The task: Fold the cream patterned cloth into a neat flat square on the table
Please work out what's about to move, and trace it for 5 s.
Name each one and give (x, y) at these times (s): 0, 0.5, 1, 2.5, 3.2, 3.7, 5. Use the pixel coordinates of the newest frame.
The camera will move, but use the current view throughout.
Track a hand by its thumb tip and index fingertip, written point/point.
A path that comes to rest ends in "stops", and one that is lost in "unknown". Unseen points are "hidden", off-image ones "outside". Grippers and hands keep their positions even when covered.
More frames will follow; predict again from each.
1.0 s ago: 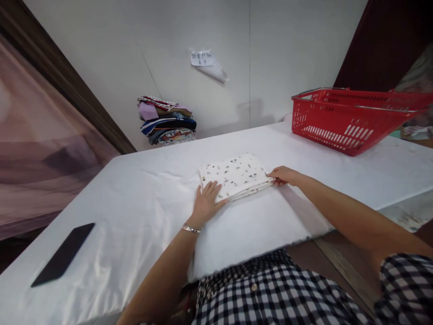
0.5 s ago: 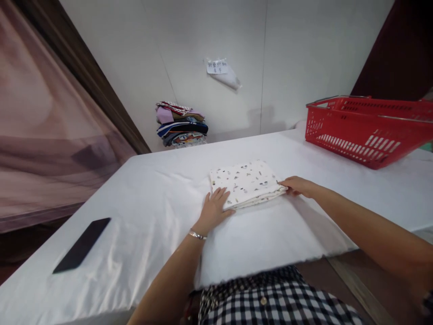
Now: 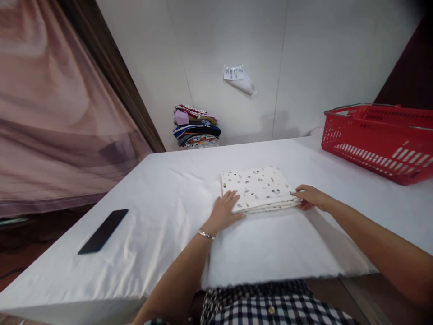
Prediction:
left hand: (243, 215)/(240, 196) (251, 209)/(245, 194) (243, 180)/(235, 174) (241, 179)/(234, 173) (247, 198)/(240, 188) (246, 198)/(241, 188) (242, 217)/(242, 200)
right hand: (290, 195)/(293, 194) (268, 194)/(265, 185) (268, 196)/(266, 186) (246, 193)/(245, 184) (251, 194)/(250, 186) (273, 194)/(270, 187) (229, 179)/(225, 178)

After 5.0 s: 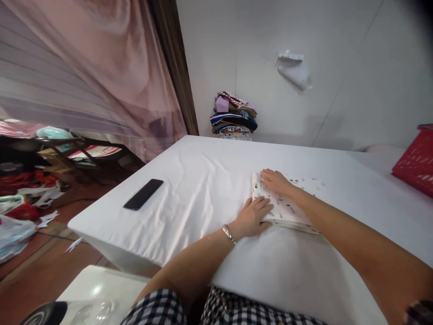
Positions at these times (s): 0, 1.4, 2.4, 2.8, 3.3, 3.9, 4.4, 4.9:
right hand: (263, 179)/(258, 176) (252, 176)/(250, 172) (263, 188)/(261, 180) (264, 190)/(263, 182) (264, 190)/(263, 182) (265, 189)/(263, 182) (287, 192)/(280, 187) (309, 228)/(301, 214)

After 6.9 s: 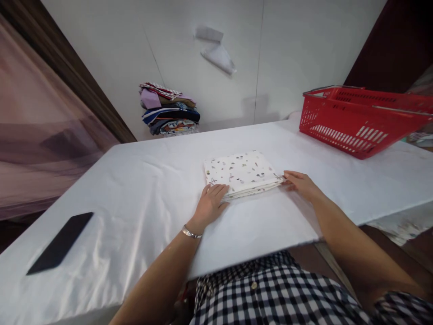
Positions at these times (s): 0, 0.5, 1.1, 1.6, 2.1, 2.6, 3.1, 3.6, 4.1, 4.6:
left hand: (227, 202)/(230, 188) (225, 204)/(230, 192) (228, 207)/(230, 194) (206, 168)/(206, 172) (210, 168)/(206, 172) (211, 168)/(207, 172) (211, 169)/(208, 172) (211, 171)/(209, 173) (207, 169)/(207, 173) (220, 167)/(213, 162)
right hand: (284, 175)/(282, 173) (273, 176)/(277, 180) (274, 176)/(275, 177) (274, 176)/(276, 172) (275, 175)/(276, 172) (275, 175)/(275, 172) (275, 176)/(275, 172) (275, 175)/(275, 172) (275, 175)/(275, 172) (275, 174)/(273, 169)

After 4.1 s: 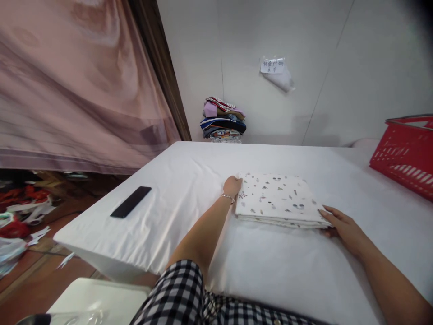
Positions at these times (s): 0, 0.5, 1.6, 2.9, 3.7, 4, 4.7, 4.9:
cream patterned cloth: (277, 199) (277, 199) (277, 199) (278, 194) (281, 183) (281, 188) (266, 205) (265, 205)
left hand: (241, 179)/(240, 183) (254, 182)/(248, 174) (239, 218)/(245, 211) (246, 211)/(256, 198) (237, 174)/(240, 161) (241, 157)/(237, 136) (237, 173)/(238, 173) (237, 173)/(238, 174)
right hand: (319, 212)/(319, 208) (319, 210)/(318, 204) (321, 213)/(323, 205) (324, 187)/(322, 182) (331, 205)/(328, 183) (349, 191)/(347, 185) (296, 185)/(298, 189) (295, 186)/(299, 181)

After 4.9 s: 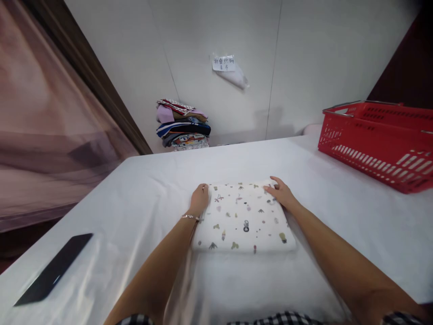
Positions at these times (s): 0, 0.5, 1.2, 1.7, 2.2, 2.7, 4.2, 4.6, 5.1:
left hand: (206, 186)/(208, 186) (206, 187)/(208, 186) (222, 189)/(224, 185) (226, 191)/(228, 190) (225, 186)/(225, 187) (224, 183)/(226, 184) (211, 186)/(210, 182) (211, 192)/(207, 192) (208, 189)/(206, 190)
right hand: (266, 187)/(268, 179) (266, 184)/(268, 183) (256, 186)/(252, 183) (252, 189)/(249, 188) (251, 184)/(249, 184) (251, 184)/(249, 186) (237, 199)/(236, 187) stops

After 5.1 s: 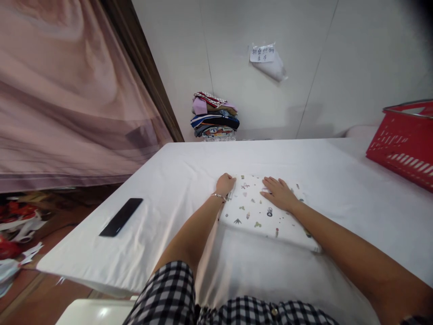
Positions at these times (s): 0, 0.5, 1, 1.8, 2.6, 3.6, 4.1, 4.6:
left hand: (234, 179)/(232, 179) (252, 190)/(246, 177) (252, 189)/(246, 177) (257, 194)/(250, 181) (258, 200)/(249, 184) (253, 208)/(246, 194) (234, 205)/(232, 196) (234, 206)/(232, 197)
right hand: (262, 193)/(261, 182) (262, 192)/(260, 182) (277, 190)/(279, 179) (276, 195)/(280, 183) (269, 220)/(271, 203) unknown

